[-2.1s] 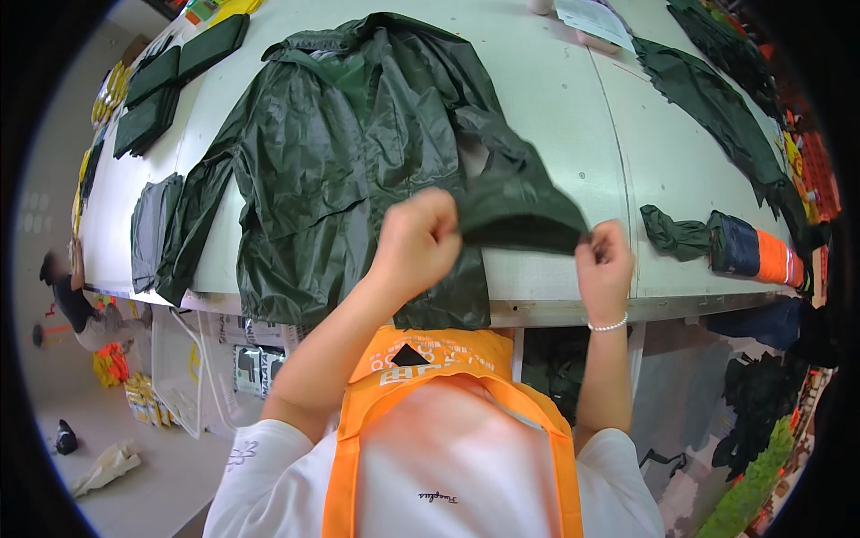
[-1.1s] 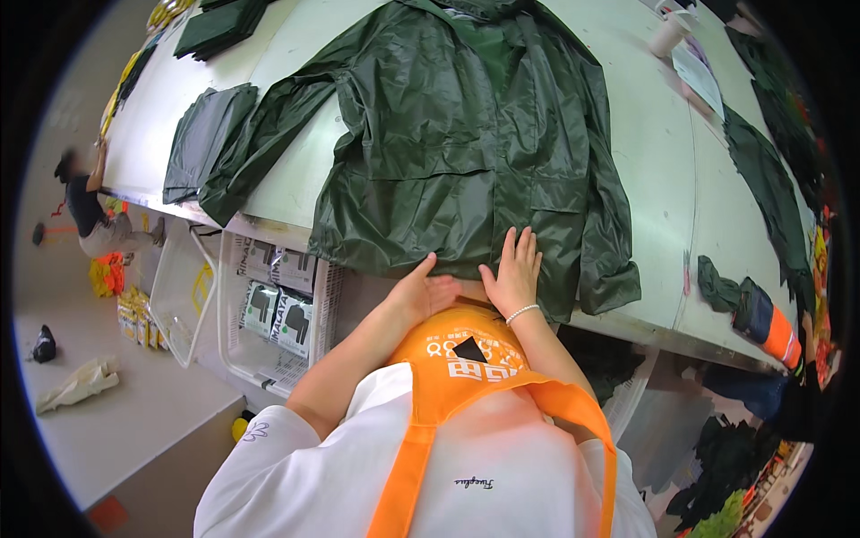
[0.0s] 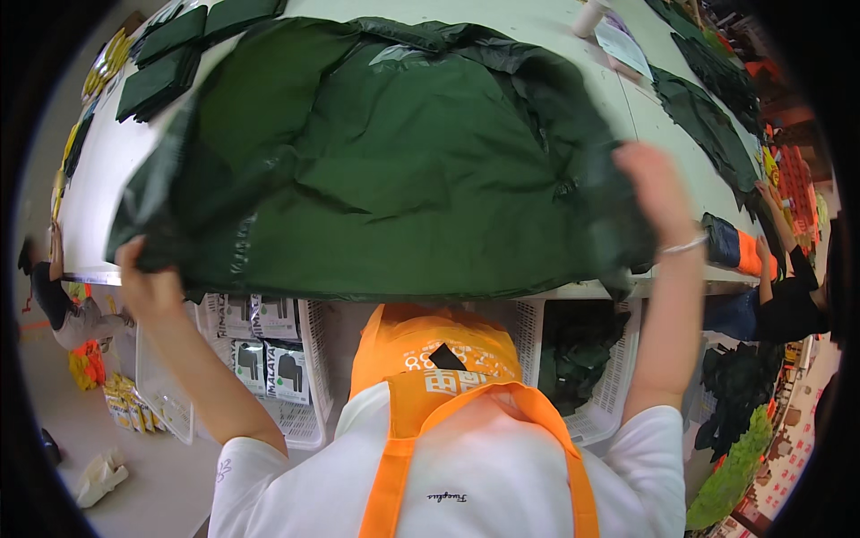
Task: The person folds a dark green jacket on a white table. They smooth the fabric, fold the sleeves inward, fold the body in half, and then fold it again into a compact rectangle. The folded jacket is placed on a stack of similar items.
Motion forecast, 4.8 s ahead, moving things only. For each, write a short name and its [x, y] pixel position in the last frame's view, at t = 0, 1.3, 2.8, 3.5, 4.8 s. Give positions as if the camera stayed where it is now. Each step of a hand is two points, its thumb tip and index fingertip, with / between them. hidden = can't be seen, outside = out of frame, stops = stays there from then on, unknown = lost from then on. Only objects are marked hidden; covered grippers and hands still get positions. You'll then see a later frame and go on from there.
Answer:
dark green rain jacket: [396, 161] [429, 169] [444, 179] [449, 185] [442, 195]
left hand: [137, 240]/[135, 236] [470, 234]/[480, 237] [482, 283]/[486, 291] [479, 281]/[479, 289] [448, 293]/[451, 306]
right hand: [621, 151]/[613, 153] [474, 169]/[484, 178] [463, 302]/[469, 293] [474, 302]/[481, 298] [469, 306]/[467, 312]

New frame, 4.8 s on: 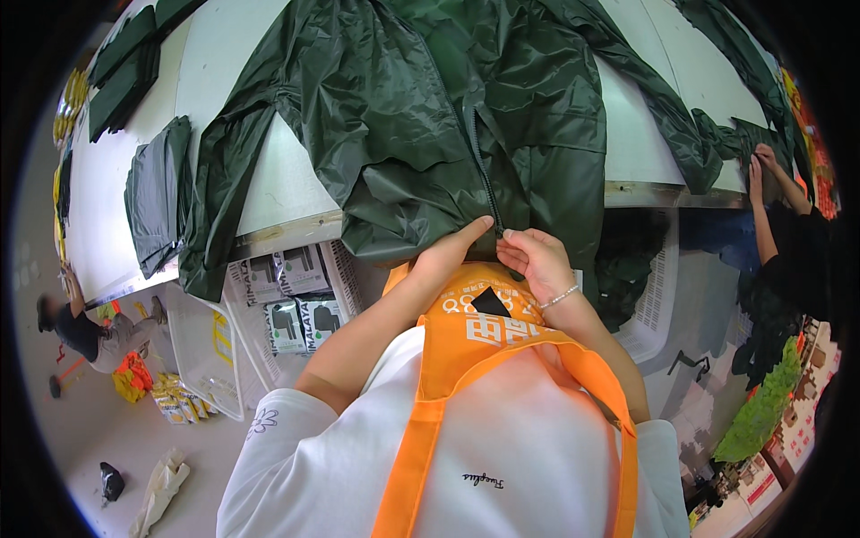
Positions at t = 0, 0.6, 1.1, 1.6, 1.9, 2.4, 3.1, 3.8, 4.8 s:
dark green rain jacket: [457, 108] [461, 109] [459, 109] [462, 112] [455, 110] [437, 106] [421, 118] [392, 65] [399, 65]
left hand: [483, 219]/[488, 233] [486, 225]/[495, 239] [487, 224]/[493, 237] [488, 232]/[497, 244] [488, 236]/[494, 243] [493, 268]/[499, 279] [478, 282]/[452, 266] [369, 255]/[375, 277] [378, 101]/[353, 62]
right hand: [509, 232]/[507, 239] [509, 234]/[507, 239] [506, 235]/[505, 241] [508, 235]/[510, 241] [498, 235]/[501, 242] [475, 205]/[474, 202] outside/[459, 2] outside [437, 169]/[441, 150]

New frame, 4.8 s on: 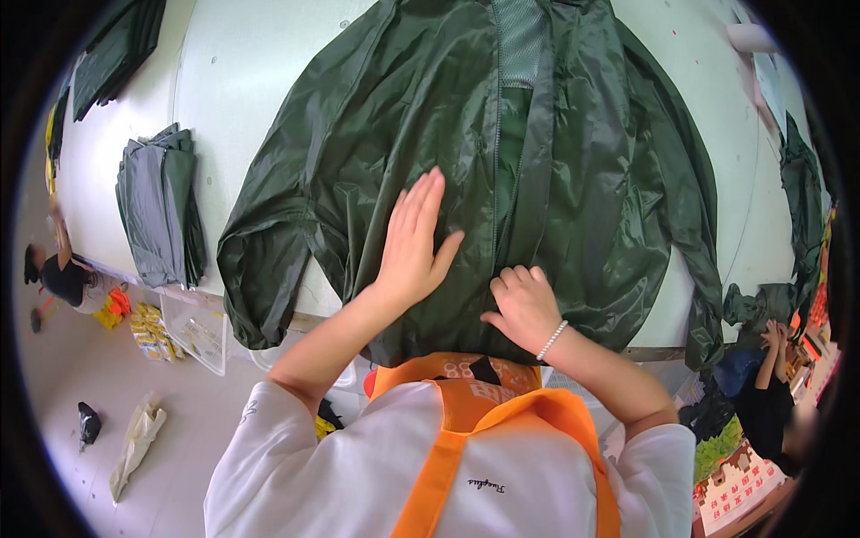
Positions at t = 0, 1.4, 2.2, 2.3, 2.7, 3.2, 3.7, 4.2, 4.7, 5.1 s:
dark green rain jacket: [490, 175] [496, 120] [481, 124] [479, 125] [486, 134] [487, 142] [495, 175] [512, 167] [521, 162] [519, 163]
left hand: [455, 234]/[441, 177] [478, 12]/[437, 12] outside/[464, 10] outside/[466, 13] [475, 143]/[446, 155] [485, 121]/[473, 152] [383, 264]/[351, 226] [380, 139]/[350, 100] [507, 181]/[471, 176] [499, 171]/[488, 193]
right hand: [489, 313]/[499, 296] [516, 6]/[525, 4] [471, 7]/[483, 9] [475, 7]/[486, 8] [502, 139]/[509, 126] [485, 158]/[493, 152] [544, 231]/[572, 205] [606, 186]/[642, 168] [528, 205]/[527, 194] [501, 201]/[509, 194]

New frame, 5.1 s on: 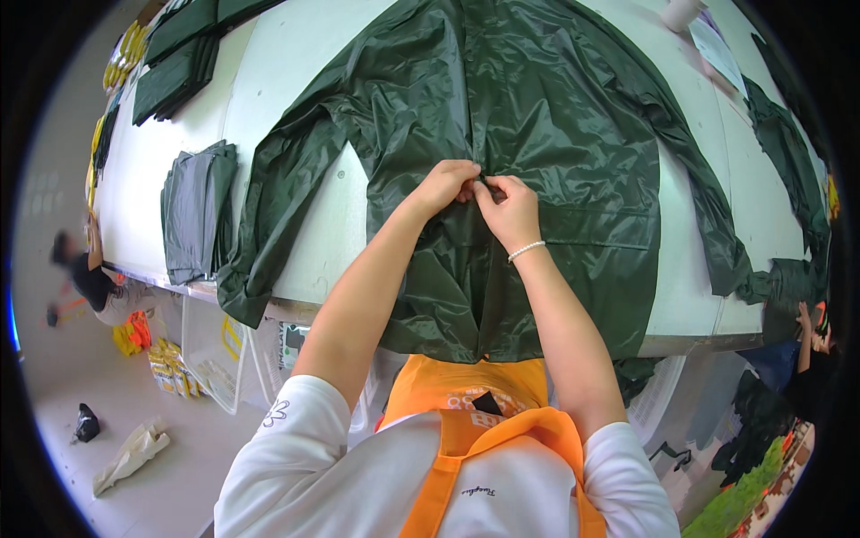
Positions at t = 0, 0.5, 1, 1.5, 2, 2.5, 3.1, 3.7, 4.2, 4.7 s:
dark green rain jacket: [490, 155] [486, 181] [492, 211] [496, 220] [502, 227] [498, 230] [496, 232] [512, 199] [488, 160] [577, 297]
left hand: [476, 164]/[470, 185] [437, 323]/[418, 348] [483, 337]/[478, 337] [486, 347]/[491, 348] [486, 348]/[490, 345] [490, 335]/[496, 327] [491, 342]/[488, 336] [473, 342]/[470, 327] [399, 240]/[356, 229] [450, 377]/[413, 271]
right hand: [480, 187]/[487, 183] [482, 177]/[491, 173] [505, 344]/[509, 336] [513, 338]/[513, 334] [506, 346]/[501, 351] [520, 378]/[530, 383] [500, 344]/[501, 342] [509, 347]/[507, 327] [645, 140]/[652, 127] [596, 187]/[581, 183]

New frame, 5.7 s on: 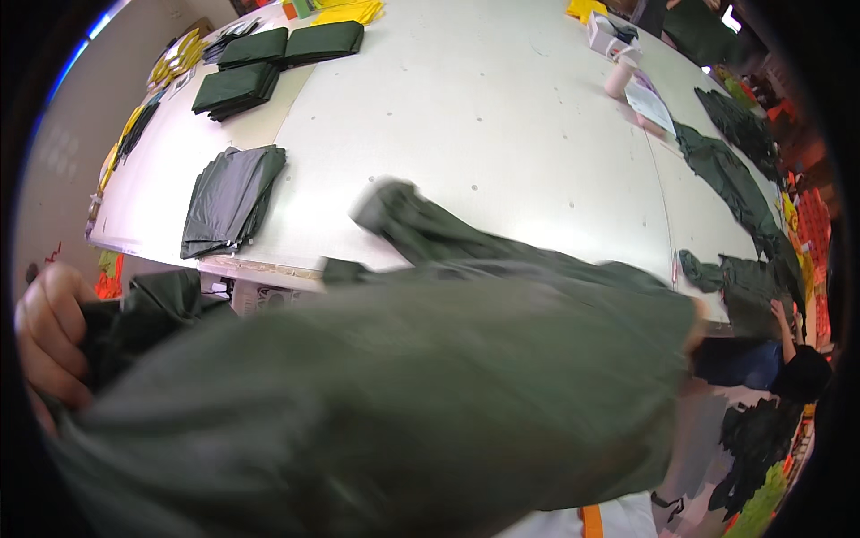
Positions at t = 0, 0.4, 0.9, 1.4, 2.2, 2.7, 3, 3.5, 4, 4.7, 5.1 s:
dark green rain jacket: [390, 383] [528, 201] [498, 202] [498, 182] [497, 164] [487, 179] [479, 179] [477, 193] [472, 198] [476, 160] [487, 162]
right hand: [693, 318]/[685, 310] [711, 114]/[711, 101] [522, 200]/[524, 174] [610, 146]/[612, 141] [641, 145]/[656, 148] [539, 215]/[553, 190] [531, 172]/[544, 151] [630, 276]/[644, 272] [627, 308]/[640, 295] [663, 239]/[667, 236] [644, 221]/[637, 230]

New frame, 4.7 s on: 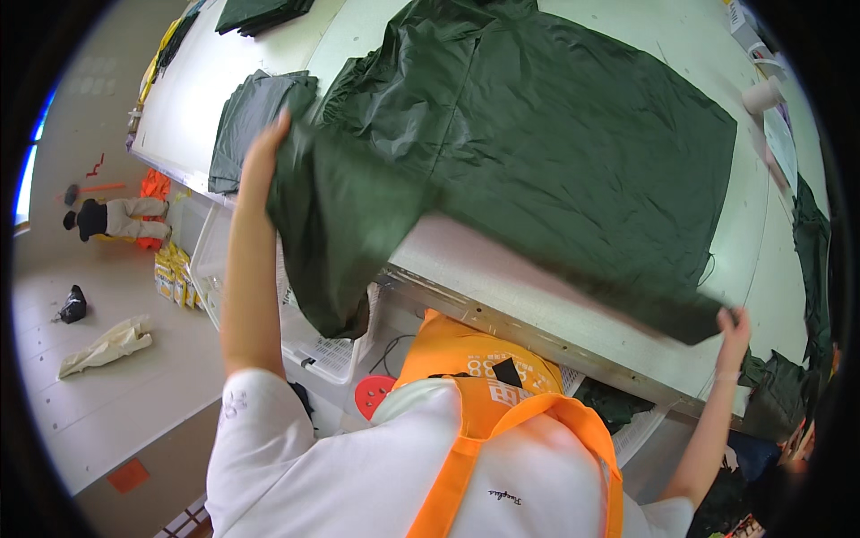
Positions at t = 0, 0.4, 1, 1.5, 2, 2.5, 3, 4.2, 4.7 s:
dark green rain jacket: [531, 161] [553, 138] [537, 177] [528, 174] [564, 175] [583, 181] [566, 166] [550, 141] [522, 214]
left hand: [283, 118]/[308, 130] [346, 137]/[335, 135] [341, 210]/[327, 214] [348, 205]/[333, 206] [362, 201]/[372, 165] [518, 205]/[527, 164] [516, 209]/[525, 164] [398, 58]/[390, 47] [365, 232]/[360, 202]
right hand: [723, 314]/[728, 310] [715, 271]/[703, 272] [634, 279]/[642, 275] [566, 282]/[564, 251] [701, 270]/[710, 271] [723, 275]/[693, 280] [718, 253]/[725, 250] [711, 163]/[707, 137] [626, 319]/[640, 300]

